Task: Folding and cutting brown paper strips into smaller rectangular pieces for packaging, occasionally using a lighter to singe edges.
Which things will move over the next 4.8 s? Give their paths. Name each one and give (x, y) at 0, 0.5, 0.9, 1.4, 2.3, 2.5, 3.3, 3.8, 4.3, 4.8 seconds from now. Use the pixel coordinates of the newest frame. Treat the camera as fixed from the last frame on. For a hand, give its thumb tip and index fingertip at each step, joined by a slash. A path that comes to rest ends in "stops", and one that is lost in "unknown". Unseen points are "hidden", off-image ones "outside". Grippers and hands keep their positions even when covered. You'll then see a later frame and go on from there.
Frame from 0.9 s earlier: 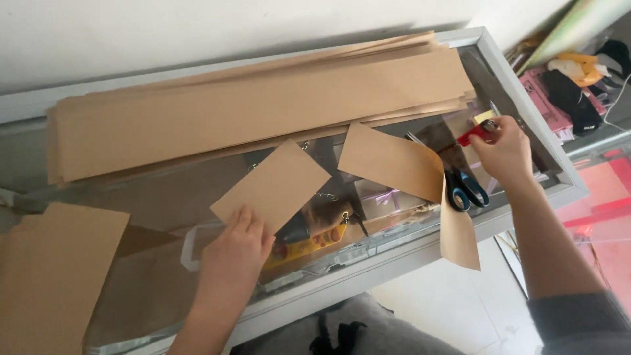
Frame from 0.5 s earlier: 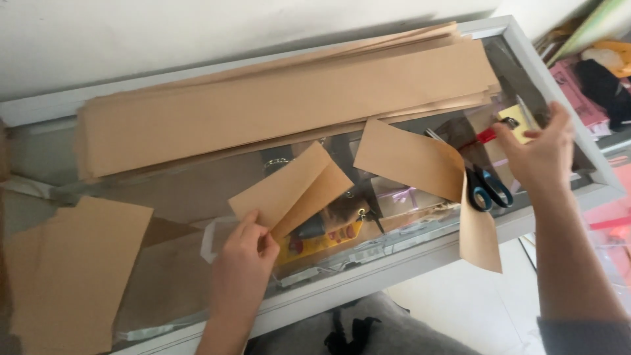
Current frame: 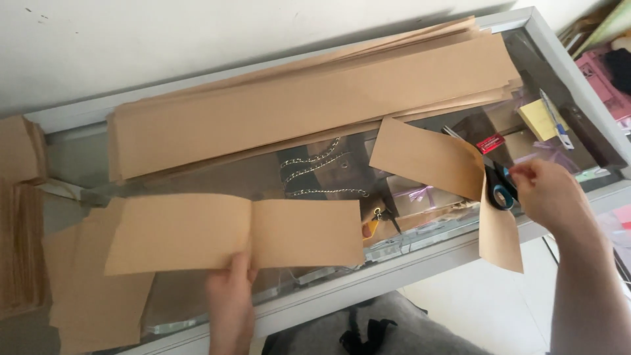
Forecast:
black-handled scissors: (492, 177) (494, 177) (508, 175) (330, 283) (299, 258) stops
creased brown paper piece: (242, 233) (261, 200) (260, 204) (245, 208) (250, 211) stops
left hand: (243, 252)/(246, 249) (263, 221)/(261, 204) (254, 222)/(280, 214) (232, 227)/(270, 209) (243, 226)/(271, 211) (243, 225)/(286, 213) (244, 224)/(296, 223) (247, 223)/(295, 225) (246, 223)/(287, 215) (243, 224)/(283, 210)
right hand: (518, 176)/(512, 175) (496, 194)/(510, 172) (508, 182)/(516, 162) (354, 300)/(327, 279) (310, 272)/(297, 262) (311, 270)/(297, 259) (310, 270)/(298, 259) (310, 271)/(298, 261) (311, 274)/(301, 263) (308, 277)/(295, 263)

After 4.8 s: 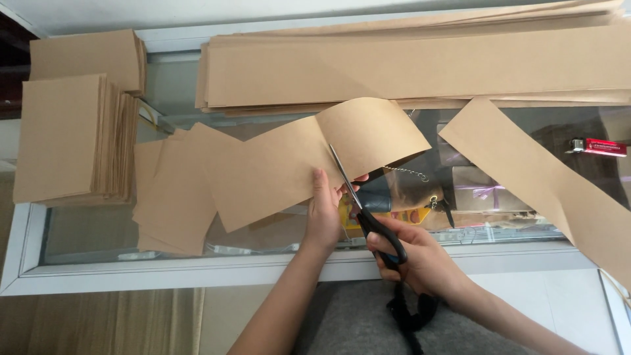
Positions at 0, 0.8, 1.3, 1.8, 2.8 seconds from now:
black-handled scissors: (365, 214) (365, 213) (359, 195) (359, 190) (420, 172)
creased brown paper piece: (322, 161) (321, 160) (326, 157) (327, 157) (261, 177)
left hand: (316, 170)/(353, 168) (318, 170)/(350, 169) (324, 172)/(332, 174) (332, 171)/(343, 172) (364, 204)/(375, 204)
right hand: (371, 236)/(356, 222) (373, 232)/(359, 221) (359, 215)/(352, 203) (359, 208)/(351, 200) (415, 208)/(425, 168)

